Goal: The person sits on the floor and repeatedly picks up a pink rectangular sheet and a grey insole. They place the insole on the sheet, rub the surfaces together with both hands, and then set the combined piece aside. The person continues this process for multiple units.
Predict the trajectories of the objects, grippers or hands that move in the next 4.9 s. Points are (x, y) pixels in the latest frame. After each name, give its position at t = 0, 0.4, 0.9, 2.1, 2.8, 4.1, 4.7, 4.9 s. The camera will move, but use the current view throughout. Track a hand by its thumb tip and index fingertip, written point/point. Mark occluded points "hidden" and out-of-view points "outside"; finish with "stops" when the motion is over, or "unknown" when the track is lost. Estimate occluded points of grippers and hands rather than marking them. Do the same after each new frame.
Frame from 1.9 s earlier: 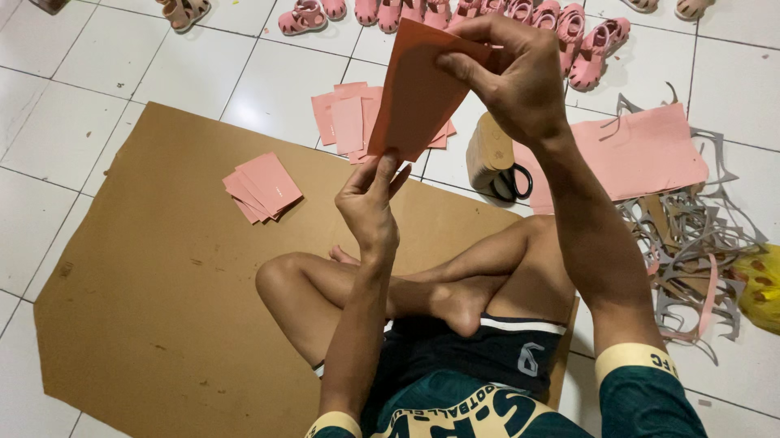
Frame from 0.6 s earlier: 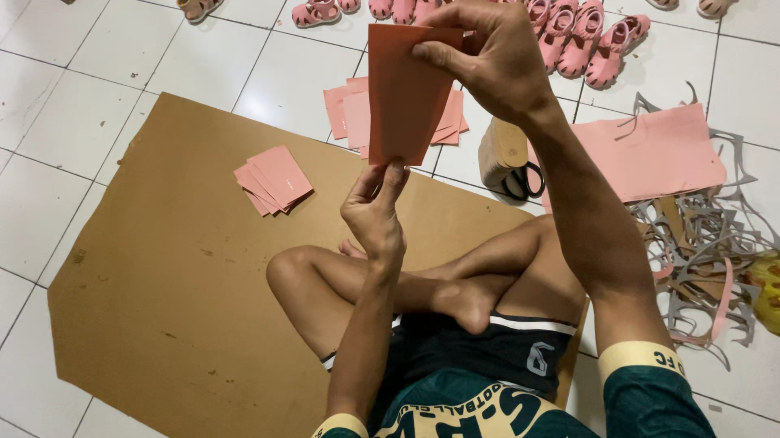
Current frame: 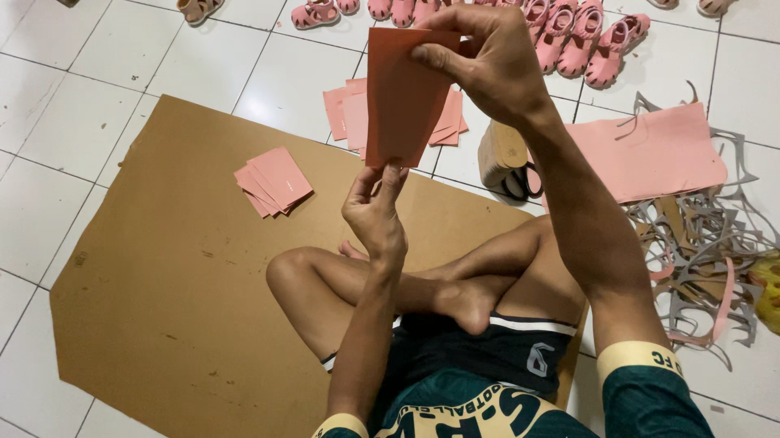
pink sheet with grey insole attached: (407, 95) (394, 132) (397, 138) (419, 119) (423, 140) (412, 207) (404, 195) (409, 201)
left hand: (393, 164)/(390, 157) (384, 167)/(377, 158) (389, 168)/(387, 165) (406, 178)/(401, 171) (402, 193)/(409, 195) (428, 271)/(410, 228) (402, 221)/(386, 206) (395, 224)/(391, 195)
right hand: (419, 53)/(418, 36) (414, 101)/(419, 91) (415, 120)/(418, 111) (436, 66)/(436, 59) (439, 94)/(445, 91) (402, 190)/(416, 165) (411, 221)/(425, 189) (376, 237)/(387, 196)

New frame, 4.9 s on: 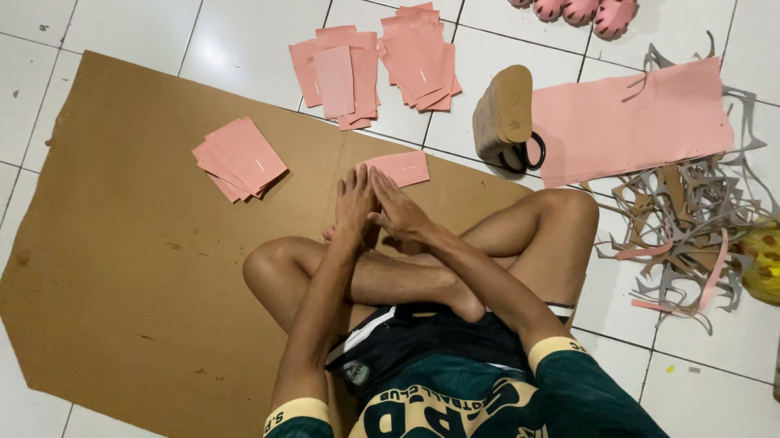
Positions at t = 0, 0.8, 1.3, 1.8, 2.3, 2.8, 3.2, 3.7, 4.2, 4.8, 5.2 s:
pink sheet with grey insole attached: (394, 170) (396, 173) (392, 173) (392, 175) (407, 178) (420, 121) (423, 90) (431, 47) (429, 52) (429, 58) (425, 78)
left hand: (380, 195)/(373, 163) (386, 193)/(369, 165) (388, 194)/(372, 163) (388, 198)/(377, 168) (385, 184)/(376, 156) (389, 167)/(395, 162) (389, 152)/(395, 134) (405, 150)/(408, 144) (405, 154)/(407, 144) (402, 155)/(406, 147) (404, 158)/(405, 139)
right hand: (362, 215)/(370, 167) (415, 175)/(442, 144) (393, 201)/(411, 158) (398, 191)/(399, 160) (417, 181)/(418, 169) (443, 156)/(432, 153) (450, 139)/(443, 122) (451, 117)/(445, 104) (450, 120)/(443, 111) (449, 122)/(442, 112) (446, 122)/(445, 99)

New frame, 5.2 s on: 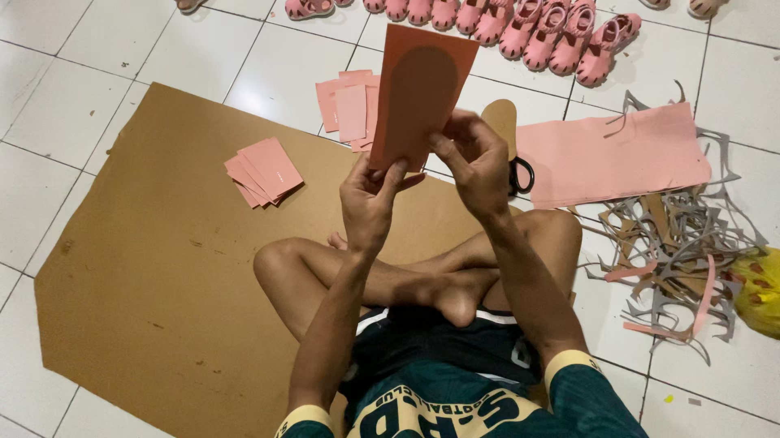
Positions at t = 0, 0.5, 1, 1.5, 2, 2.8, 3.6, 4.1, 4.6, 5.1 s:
pink sheet with grey insole attached: (419, 97) (428, 106) (433, 125) (423, 175) (418, 193) (423, 197) (426, 138) (395, 162) (416, 121) (413, 120)
left hand: (400, 163)/(402, 149) (407, 173)/(408, 159) (412, 161)/(403, 134) (403, 174)/(400, 156) (416, 185)/(403, 157) (425, 203)/(416, 167) (401, 187)/(396, 178) (391, 178)/(393, 172) (404, 181)/(405, 176) (403, 180)/(402, 174)
right hand: (435, 133)/(436, 116) (469, 61)/(476, 53) (483, 134)/(488, 138) (446, 149)/(446, 128) (432, 164)/(430, 150) (442, 157)/(439, 152) (450, 126)/(459, 101) (415, 165)/(412, 152) (428, 70)/(434, 61) (427, 67)/(431, 59)

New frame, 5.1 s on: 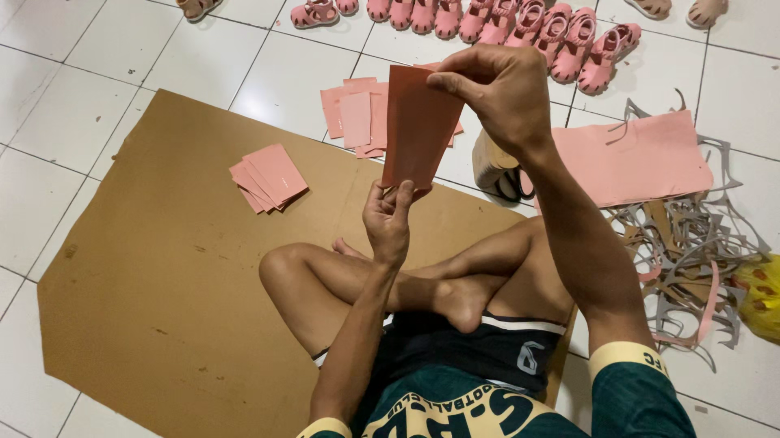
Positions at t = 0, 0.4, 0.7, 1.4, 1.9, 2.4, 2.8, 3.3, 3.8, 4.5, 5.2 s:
pink sheet with grey insole attached: (419, 127) (422, 126) (424, 133) (407, 198) (401, 206) (404, 193) (405, 198) (401, 204) (408, 202) (416, 172) (427, 146)
left hand: (408, 185)/(407, 180) (411, 187)/(410, 182) (412, 197)/(413, 192) (407, 257)/(401, 220) (410, 271)/(399, 228) (405, 212)/(396, 186) (388, 234)/(385, 203) (392, 232)/(383, 205) (392, 230)/(385, 200) (408, 208)/(408, 203) (402, 199)/(412, 191)
right hand: (434, 75)/(438, 68) (434, 75)/(437, 66) (443, 84)/(454, 65) (379, 239)/(387, 204) (393, 189)/(403, 160) (430, 206)/(443, 179) (360, 227)/(368, 194) (390, 221)/(400, 187) (422, 202)/(433, 183) (447, 205)/(440, 203) (449, 192)/(445, 184)

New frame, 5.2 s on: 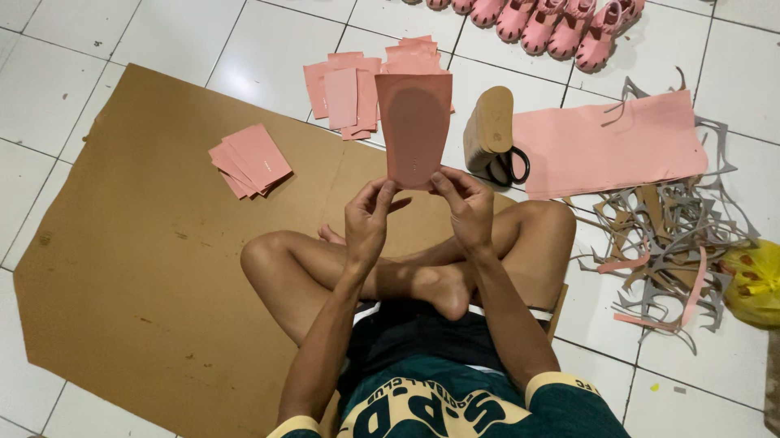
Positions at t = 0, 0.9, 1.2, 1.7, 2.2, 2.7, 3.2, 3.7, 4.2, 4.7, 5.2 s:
pink sheet with grey insole attached: (414, 129) (294, 152) stops
pink rectangular sheet: (412, 61) (412, 61) (412, 61) (413, 77) (394, 79) (394, 178) (400, 190) stops
grey insole with tan back: (496, 119) (496, 119) (495, 118) (493, 119) (505, 126) (459, 182) (428, 200) (443, 202) (519, 213) (563, 231) (580, 219)
left hand: (389, 184)/(399, 175) (324, 193)/(318, 186) (385, 185)/(383, 179) (423, 125)/(413, 110) (386, 99)/(380, 96) (372, 203)/(368, 196) (397, 205)/(390, 195) (433, 214)/(433, 208) (490, 216)/(496, 204) (514, 226)/(520, 224) (523, 265)/(531, 242)
right hand: (438, 177)/(434, 168) (475, 194)/(474, 188) (481, 152)/(512, 121) (482, 158)/(506, 131) (495, 156)/(503, 149) (457, 192)/(467, 181) (435, 208)/(440, 203) (447, 211)/(452, 208) (518, 224)/(521, 225) (553, 238)/(558, 243) (563, 229)/(567, 236)

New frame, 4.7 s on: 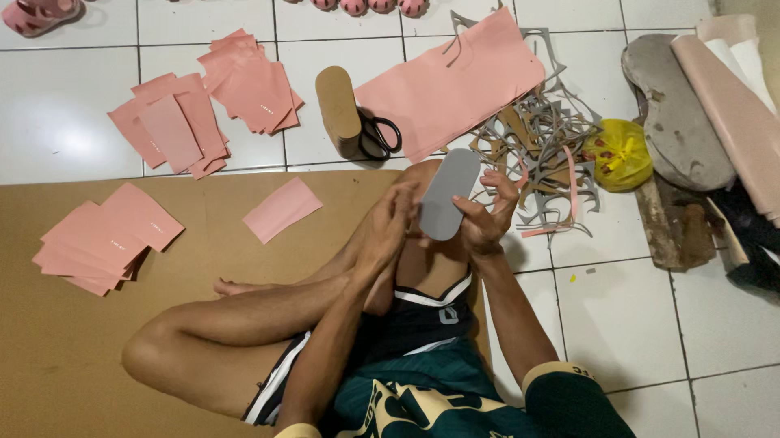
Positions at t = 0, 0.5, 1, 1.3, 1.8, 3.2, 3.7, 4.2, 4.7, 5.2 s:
pink rectangular sheet: (282, 209) (282, 209) (282, 209) (282, 209) (282, 209) (292, 207) (296, 202) stops
grey insole with tan back: (448, 195) (453, 181) (442, 175) (426, 185) (414, 251) (329, 189) (311, 195) stops
left hand: (412, 198)/(417, 191) (433, 234)/(432, 207) (420, 229)/(419, 199) (401, 221)/(404, 202) (371, 241)/(378, 224) (273, 226)/(270, 219) (293, 237)/(288, 217) (298, 248)/(286, 216) (299, 251)/(287, 216) (290, 241)/(284, 223)
right hand: (450, 194)/(455, 198) (454, 183)/(459, 189) (443, 177)/(448, 183) (439, 178)/(461, 136) (458, 159)/(427, 149) (337, 176)/(339, 160) (313, 178)/(317, 165) stops

